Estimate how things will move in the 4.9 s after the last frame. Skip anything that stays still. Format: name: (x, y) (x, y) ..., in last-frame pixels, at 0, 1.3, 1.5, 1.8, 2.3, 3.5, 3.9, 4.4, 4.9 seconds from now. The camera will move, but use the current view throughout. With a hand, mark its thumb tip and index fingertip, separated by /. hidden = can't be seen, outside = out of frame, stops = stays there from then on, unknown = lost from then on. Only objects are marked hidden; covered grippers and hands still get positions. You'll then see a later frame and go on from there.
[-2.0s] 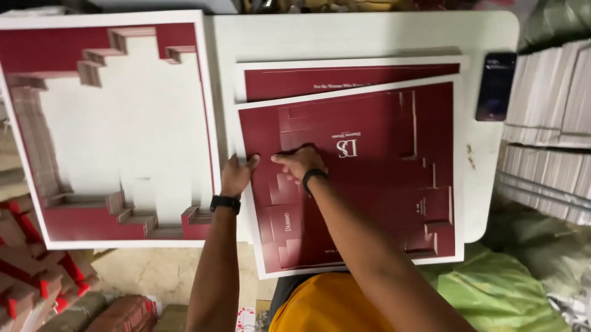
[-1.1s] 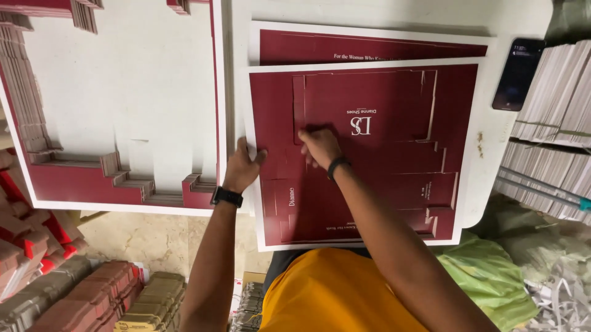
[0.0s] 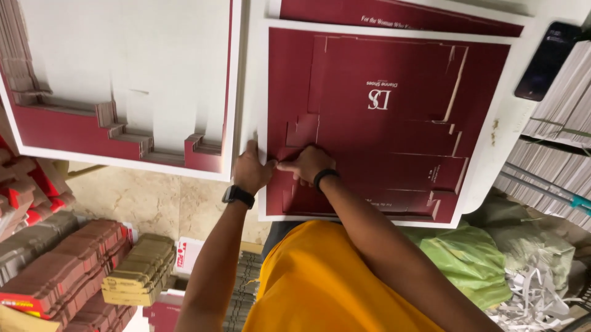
white-edged maroon cardboard offcut frame: (286, 85) (283, 89) (284, 89) (282, 90) (284, 100) (291, 76) (293, 81) (287, 85) (301, 81)
left hand: (276, 164)/(261, 151) (281, 202)/(260, 195) (279, 202)/(262, 201) (271, 206)/(262, 212) (298, 209)/(300, 218) (299, 217)/(266, 208) (285, 198)/(250, 180) (278, 136)/(256, 122) (298, 126)/(289, 137)
right hand: (273, 170)/(292, 179) (287, 200)/(310, 207) (286, 199)/(310, 206) (285, 204)/(307, 213) (283, 210)/(307, 213) (298, 199)/(311, 205) (307, 195)/(320, 199) (305, 115)/(314, 129) (311, 109)/(315, 124)

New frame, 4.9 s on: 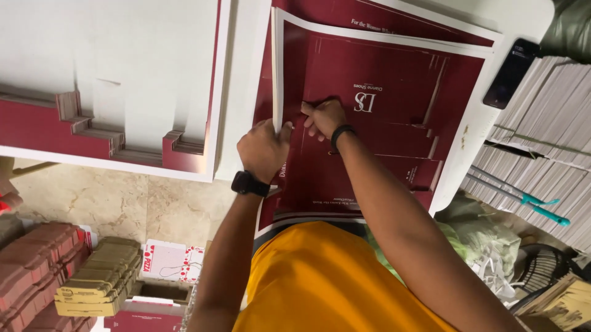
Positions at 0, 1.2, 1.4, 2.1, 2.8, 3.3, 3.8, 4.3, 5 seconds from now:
white-edged maroon cardboard offcut frame: (293, 78) (373, 87) (318, 88) (281, 81) (295, 93) (292, 65) (312, 94) (115, 240) outside
left hand: (288, 125)/(278, 135) (334, 141)/(318, 147) (298, 124)/(285, 136) (256, 105)/(248, 115) (281, 124)/(263, 123) (290, 139)/(248, 130) (310, 151)/(279, 148) (192, 289)/(145, 314) (74, 253)/(16, 297)
right hand: (300, 108)/(303, 123) (312, 108)/(309, 126) (315, 107)/(311, 117) (407, 203)/(428, 182) (460, 209)/(470, 195) (470, 220)/(489, 203) (458, 198)/(469, 180) (434, 149)/(453, 126) (259, 3)/outside

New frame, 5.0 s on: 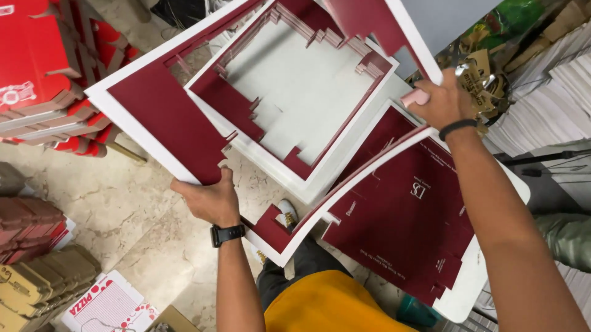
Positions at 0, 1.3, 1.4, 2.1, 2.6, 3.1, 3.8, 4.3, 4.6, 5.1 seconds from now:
white-edged maroon cardboard offcut frame: (168, 120) (201, 97) (204, 97) (211, 106) (214, 102) (208, 98) (208, 94) (208, 94) (210, 91) (215, 101)
left hand: (223, 171)/(172, 174) (255, 113)/(231, 124) (254, 117)/(232, 128) (251, 125)/(223, 138) (255, 121)/(208, 119) (255, 109)/(252, 108) (233, 86)/(194, 76) (233, 91)/(188, 77) (233, 82)/(182, 77) (271, 220)/(245, 211)
right hand: (411, 102)/(419, 86) (375, 69)/(370, 60) (374, 70)/(370, 61) (373, 73)/(369, 59) (376, 73)/(369, 58) (373, 73)/(367, 54) (375, 72)/(368, 61) (375, 73)/(367, 62) (374, 68)/(366, 54) (421, 163)/(435, 155)

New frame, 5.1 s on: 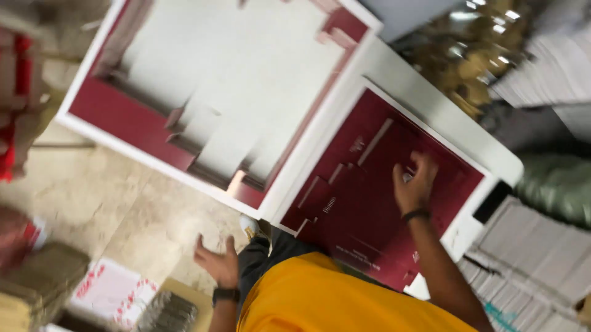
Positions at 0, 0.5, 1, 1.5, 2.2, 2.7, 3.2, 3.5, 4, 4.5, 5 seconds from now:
maroon die-cut shoe box blanks: (383, 198) (387, 205) (389, 215) (411, 234) (384, 298) outside outside outside outside outside outside
left hand: (231, 238)/(200, 236) (303, 253)/(292, 232) (304, 234)/(289, 227) (332, 234)/(316, 225) outside outside outside outside outside outside outside
right hand: (398, 163)/(415, 152) (388, 273)/(411, 273) (408, 278)/(412, 278) (432, 279)/(421, 279) (478, 307)/(467, 317) unknown

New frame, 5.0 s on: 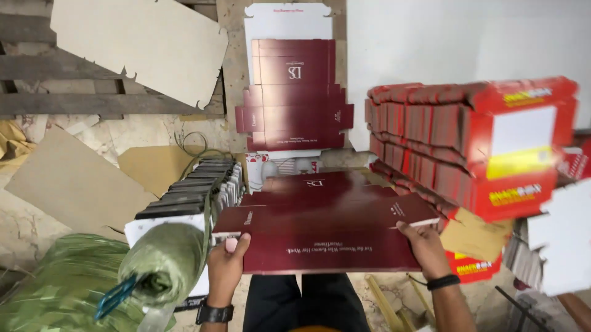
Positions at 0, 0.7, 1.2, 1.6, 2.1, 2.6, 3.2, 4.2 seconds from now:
maroon die-cut shoe box blanks: (321, 214) (297, 93) (296, 92) (295, 94) (295, 97) stops
left hand: (246, 235)/(239, 250) (258, 142)/(251, 147) (239, 138)/(234, 110) (241, 133)/(241, 104) (242, 133)/(241, 120) (236, 143)/(218, 132) (305, 253)/(295, 237) outside
right hand: (398, 223)/(418, 244) (347, 137)/(350, 142) (353, 134)/(359, 109) (351, 134)/(344, 105) (354, 124)/(357, 119) (359, 129)/(369, 125) (371, 217)/(373, 208) (292, 318)/(291, 305)

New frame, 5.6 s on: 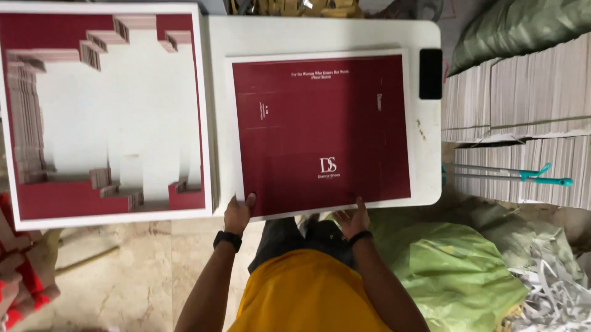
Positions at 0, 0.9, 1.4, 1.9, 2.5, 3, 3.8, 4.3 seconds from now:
white-bordered maroon printed sheets: (321, 134) (396, 175) (395, 151) (394, 111) (309, 142) (293, 149) (318, 133) (341, 131)
left hand: (255, 192)/(243, 195) (276, 229)/(267, 221) (343, 146)/(321, 131) (340, 190)/(339, 170) (313, 209)/(308, 216) (310, 207)/(301, 214) (343, 221)/(335, 216) (383, 208)/(389, 159)
right hand: (359, 194)/(354, 199) (441, 196)/(446, 194) unknown

